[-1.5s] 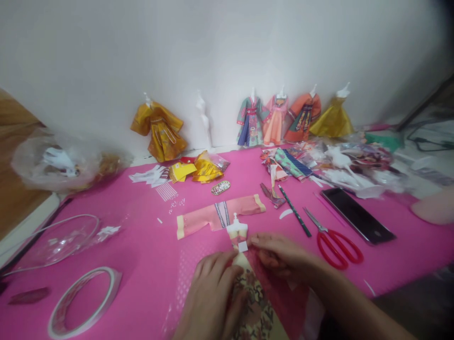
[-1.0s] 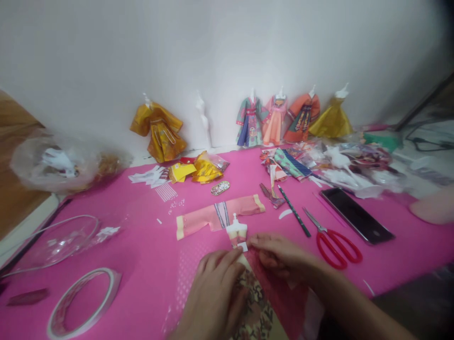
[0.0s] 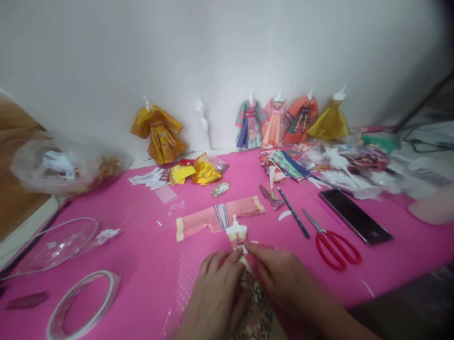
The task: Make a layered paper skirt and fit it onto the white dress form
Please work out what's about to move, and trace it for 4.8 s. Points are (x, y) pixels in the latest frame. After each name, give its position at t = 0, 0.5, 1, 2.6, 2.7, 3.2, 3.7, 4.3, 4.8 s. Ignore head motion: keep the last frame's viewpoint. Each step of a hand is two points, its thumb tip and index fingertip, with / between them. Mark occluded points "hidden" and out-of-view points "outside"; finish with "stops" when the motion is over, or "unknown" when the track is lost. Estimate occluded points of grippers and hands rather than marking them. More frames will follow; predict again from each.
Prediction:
small white dress form: (236, 231) (236, 232) (236, 232) (214, 229) (215, 230) (217, 228) (217, 228) (220, 227) (222, 227)
red and cream floral skirt: (258, 307) (258, 307) (253, 300) (236, 272) (237, 272) (238, 273) (238, 275) (241, 277) (242, 277)
small white tape backing piece: (243, 249) (242, 249) (241, 248) (228, 250) (229, 251) (230, 250) (231, 249) stops
left hand: (244, 286)/(252, 269) (242, 287)/(251, 266) (227, 262)/(230, 260) unknown
right hand: (252, 256)/(241, 258) (252, 260)/(240, 263) (246, 229)/(249, 241) (228, 237)/(237, 246) (228, 241)/(237, 247) (228, 242)/(238, 249) (228, 239)/(238, 251) (230, 248)/(245, 246) (230, 247)/(243, 248)

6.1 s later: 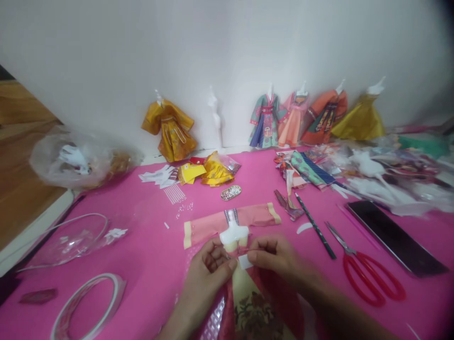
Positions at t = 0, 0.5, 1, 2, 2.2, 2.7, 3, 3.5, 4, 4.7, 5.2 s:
red and cream floral skirt: (258, 305) (258, 307) (258, 308) (257, 311) (257, 312) (257, 312) (258, 312) (257, 312) (258, 314) stops
left hand: (238, 259)/(236, 243) (239, 258)/(234, 246) (237, 255)/(230, 242) (243, 260)/(237, 270) (248, 266)/(237, 270) (251, 268)/(241, 270) (248, 263)/(235, 275) (250, 270)/(235, 279) (244, 266)/(238, 277) (249, 273)/(237, 277) (251, 279)/(239, 281)
right hand: (246, 258)/(254, 267) (249, 261)/(257, 267) (250, 262)/(257, 266) (245, 262)/(249, 267) (244, 262)/(249, 267) (247, 263)/(251, 267) (245, 265)/(251, 268) (246, 264)/(251, 268) (250, 264)/(254, 269) (250, 270)/(258, 271) (249, 272)/(257, 274)

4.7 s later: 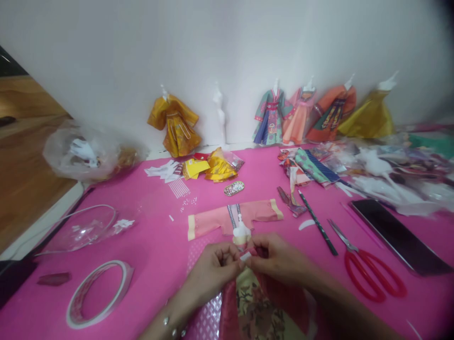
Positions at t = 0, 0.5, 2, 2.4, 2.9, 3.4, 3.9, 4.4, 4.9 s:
red and cream floral skirt: (259, 302) (260, 304) (267, 325) stops
left hand: (250, 264)/(239, 268) (252, 270)/(241, 272) (251, 277)/(244, 271) (249, 275)/(242, 274) (250, 273)/(242, 275) (249, 265)/(243, 272) (250, 264)/(244, 274) (249, 279)/(245, 278) (251, 278)/(245, 278)
right hand: (251, 262)/(259, 263) (251, 264)/(258, 266) (250, 269)/(261, 269) (250, 267)/(260, 269) (250, 266)/(258, 268) (249, 261)/(257, 265) (252, 271)/(261, 272) stops

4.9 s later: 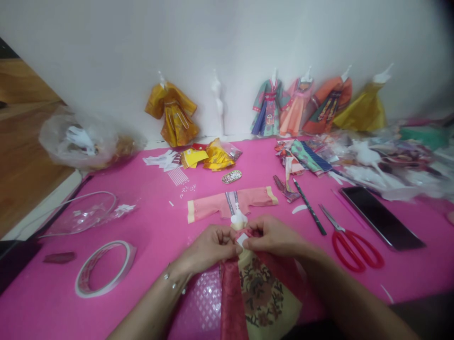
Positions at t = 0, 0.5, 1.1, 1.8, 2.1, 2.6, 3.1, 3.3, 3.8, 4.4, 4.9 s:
left hand: (246, 251)/(240, 252) (247, 252)/(239, 253) (247, 250)/(239, 252) (243, 249)/(239, 252) (245, 248)/(240, 251) (245, 241)/(240, 249) stops

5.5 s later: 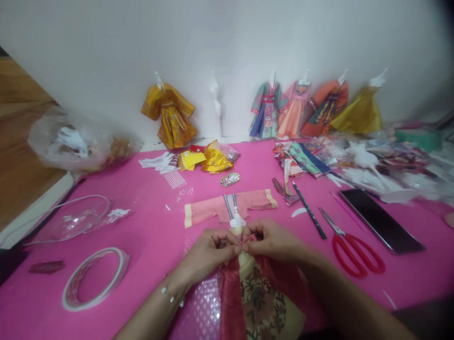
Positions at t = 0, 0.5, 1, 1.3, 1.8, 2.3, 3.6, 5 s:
red and cream floral skirt: (259, 292) (258, 293) (259, 292) (259, 293) (258, 299) (256, 301) (257, 300) (259, 289)
small white tape backing piece: hidden hidden hidden hidden (248, 247) (245, 246) (247, 247) (273, 263)
left hand: (243, 249)/(241, 254) (243, 248)/(240, 252) (245, 250)/(239, 252) (243, 248)/(238, 252) (244, 248)/(239, 252) (245, 250)/(240, 254) (246, 251)/(241, 254) (236, 243)/(237, 248)
right hand: (245, 251)/(250, 249) (245, 251)/(249, 249) (244, 250)/(250, 249) (244, 248)/(245, 247) (261, 254)/(257, 259) (251, 251)/(250, 260) (253, 253)/(255, 261) (281, 265)/(287, 277)

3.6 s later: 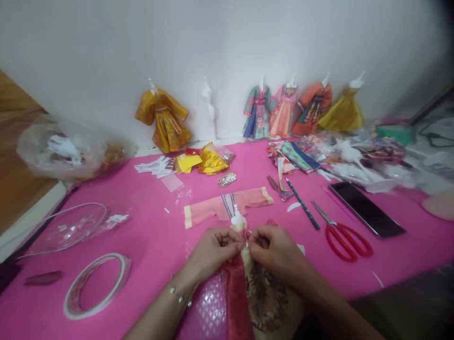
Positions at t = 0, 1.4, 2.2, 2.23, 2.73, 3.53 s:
red and cream floral skirt: (259, 290) (260, 280) (260, 278) (260, 278) (260, 280) (247, 280)
small white tape backing piece: (247, 242) (272, 255) (289, 278) (291, 279) (297, 272) (246, 245)
left hand: (246, 245)/(242, 249) (236, 239)/(237, 244) (238, 249)/(236, 239) (238, 249)/(236, 238) (236, 240)/(232, 234) (243, 244)/(238, 248)
right hand: (253, 248)/(255, 254) (280, 256)/(285, 266) (296, 275)/(281, 254) (297, 275)/(282, 255) (303, 272)/(296, 275) (255, 244)/(254, 250)

